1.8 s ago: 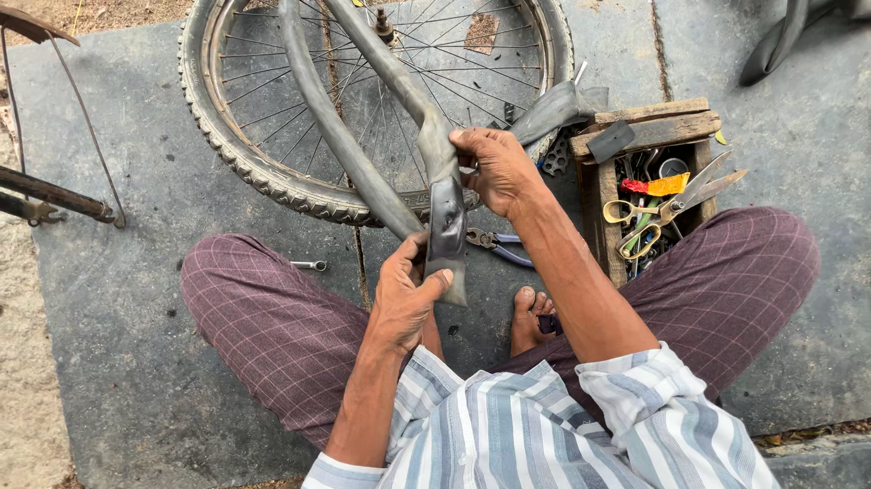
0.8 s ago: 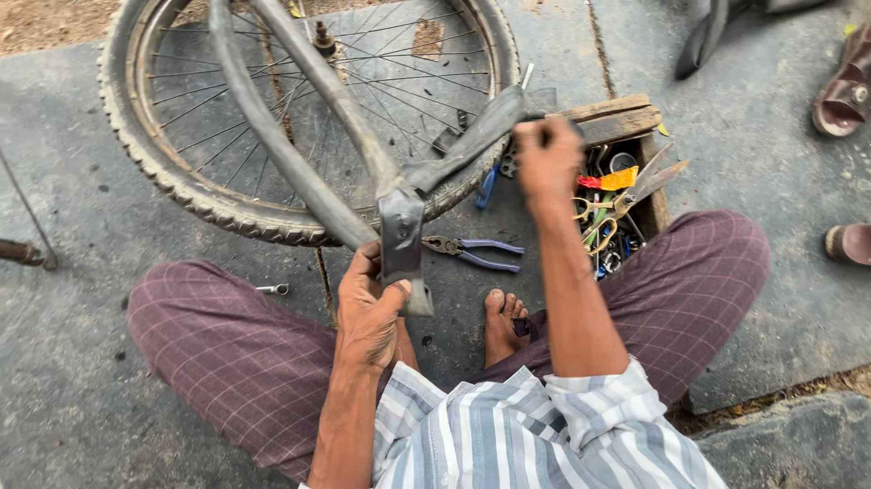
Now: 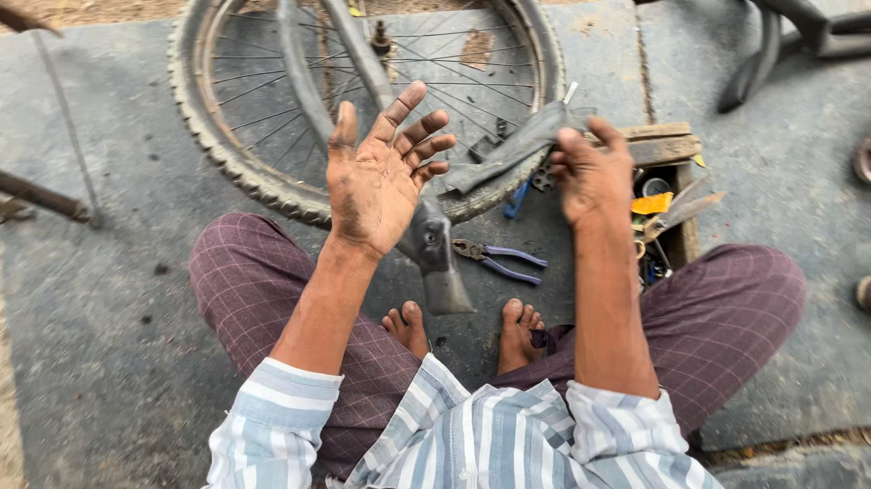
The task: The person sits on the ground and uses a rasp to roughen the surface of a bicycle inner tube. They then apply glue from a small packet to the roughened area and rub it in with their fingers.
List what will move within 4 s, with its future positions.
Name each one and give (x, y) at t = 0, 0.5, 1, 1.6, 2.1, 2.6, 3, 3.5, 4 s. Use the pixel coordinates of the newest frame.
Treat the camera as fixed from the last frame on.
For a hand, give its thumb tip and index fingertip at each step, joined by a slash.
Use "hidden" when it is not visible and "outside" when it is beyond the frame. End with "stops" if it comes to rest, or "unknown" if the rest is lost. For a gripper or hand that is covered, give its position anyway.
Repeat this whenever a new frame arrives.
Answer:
black rectangular rubber patch: (588, 137) (384, 131) (286, 185) (326, 171) (298, 193) (268, 243) (255, 247) (240, 250) (247, 252)
red and yellow glue tube: (648, 205) (648, 205) (648, 205) (642, 163) (634, 120) hidden outside outside outside
left hand: (333, 116)/(415, 94) (286, 109)/(378, 45) (292, 100)/(374, 30) (276, 114)/(363, 43) (292, 110)/(386, 47) (329, 116)/(421, 60) (328, 116)/(418, 56) (318, 117)/(405, 53) (322, 116)/(407, 54)
right hand: (561, 135)/(589, 119) (693, 108)/(712, 108) (729, 169)/(730, 171) (690, 150)/(709, 153) (742, 90)/(763, 83) (569, 70)/(560, 56) (476, 80)/(472, 76) (432, 110)/(438, 98) (416, 123)/(421, 107)

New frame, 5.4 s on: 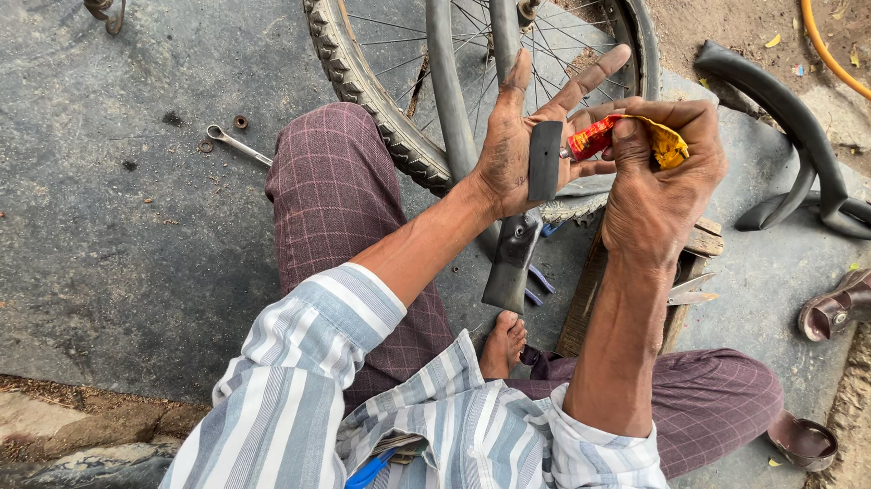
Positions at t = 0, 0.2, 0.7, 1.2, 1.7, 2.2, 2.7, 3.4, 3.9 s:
black rectangular rubber patch: (544, 160) (542, 162) (543, 162) (543, 164) (543, 175) (543, 175) (552, 177) (544, 176) (537, 194)
red and yellow glue tube: (616, 128) (609, 127) (609, 131) (603, 130) (628, 127) (632, 129) (643, 132) (657, 147) (645, 127)
left hand: (512, 59)/(617, 57) (512, 59)/(617, 56) (514, 60)/(616, 59) (520, 61)/(622, 64) (568, 105)/(615, 108) (576, 106)/(598, 117) (582, 99)/(607, 120) (573, 101)/(594, 127) (604, 133)/(589, 147)
right hand: (619, 114)/(637, 112) (612, 116)/(629, 109) (609, 124)/(631, 125) (604, 125)/(631, 120) (629, 126)/(639, 124) (641, 118)/(647, 117) (698, 132)/(672, 108) (691, 152)/(681, 131) (721, 148)/(696, 110)

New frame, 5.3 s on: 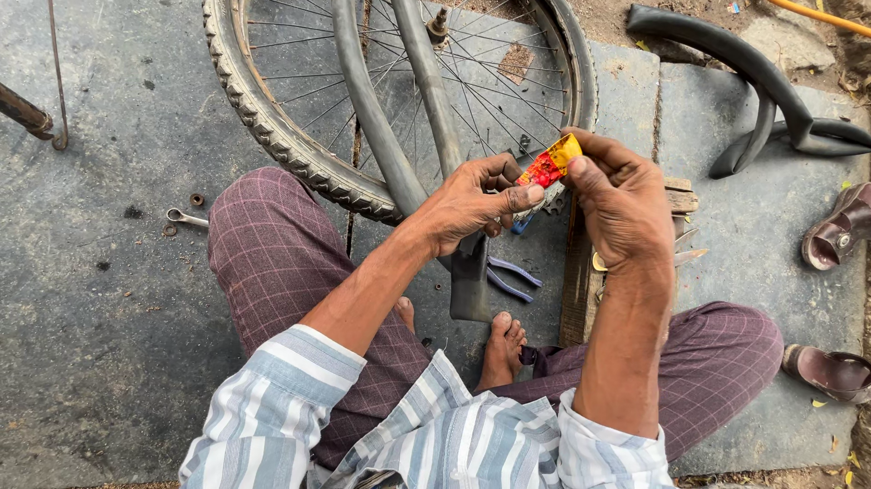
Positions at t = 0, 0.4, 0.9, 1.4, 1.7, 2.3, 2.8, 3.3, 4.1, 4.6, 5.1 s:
black rectangular rubber patch: (471, 242) (468, 244) (473, 215) (477, 207) (474, 218) (477, 222) (480, 221) (482, 219) (472, 227) (472, 238) (471, 231)
red and yellow glue tube: (550, 163) (544, 165) (542, 160) (519, 172) (517, 173) (519, 168) stops
left hand: (537, 193)/(524, 196) (536, 193)/(528, 192) (475, 123)/(527, 161) (490, 123)/(535, 146) (511, 155)/(517, 159) (514, 155)/(516, 163) (515, 155)/(517, 159) (508, 146)/(514, 149) (514, 158)/(509, 150) (509, 160)/(499, 158) (509, 159)/(498, 157)
right hand: (575, 158)/(570, 134) (564, 152)/(571, 137) (574, 142)/(579, 131) (541, 150)/(546, 135) (552, 155)/(555, 134) (536, 213)/(520, 179) (514, 229)/(506, 191) (541, 231)/(543, 184) (529, 227)/(531, 183) (520, 232)/(532, 180) (553, 236)/(541, 206)

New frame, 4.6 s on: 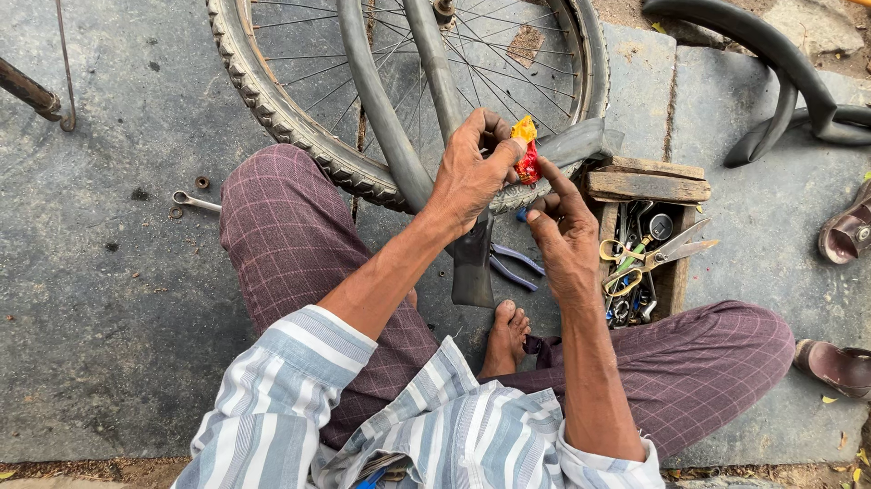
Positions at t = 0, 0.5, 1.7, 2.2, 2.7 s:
black rectangular rubber patch: (480, 224) (480, 216) (491, 196) (483, 208) (479, 233)
red and yellow glue tube: (525, 149) (527, 148) (536, 145) (583, 165) (556, 168)
left hand: (519, 144)/(509, 142) (519, 142)/(508, 141) (522, 138)/(510, 133) (536, 146)/(527, 143) (549, 162)/(530, 176)
right hand: (530, 218)/(543, 165) (563, 222)/(552, 190) (563, 214)/(572, 178) (590, 180)/(637, 153) (546, 205)/(582, 170)

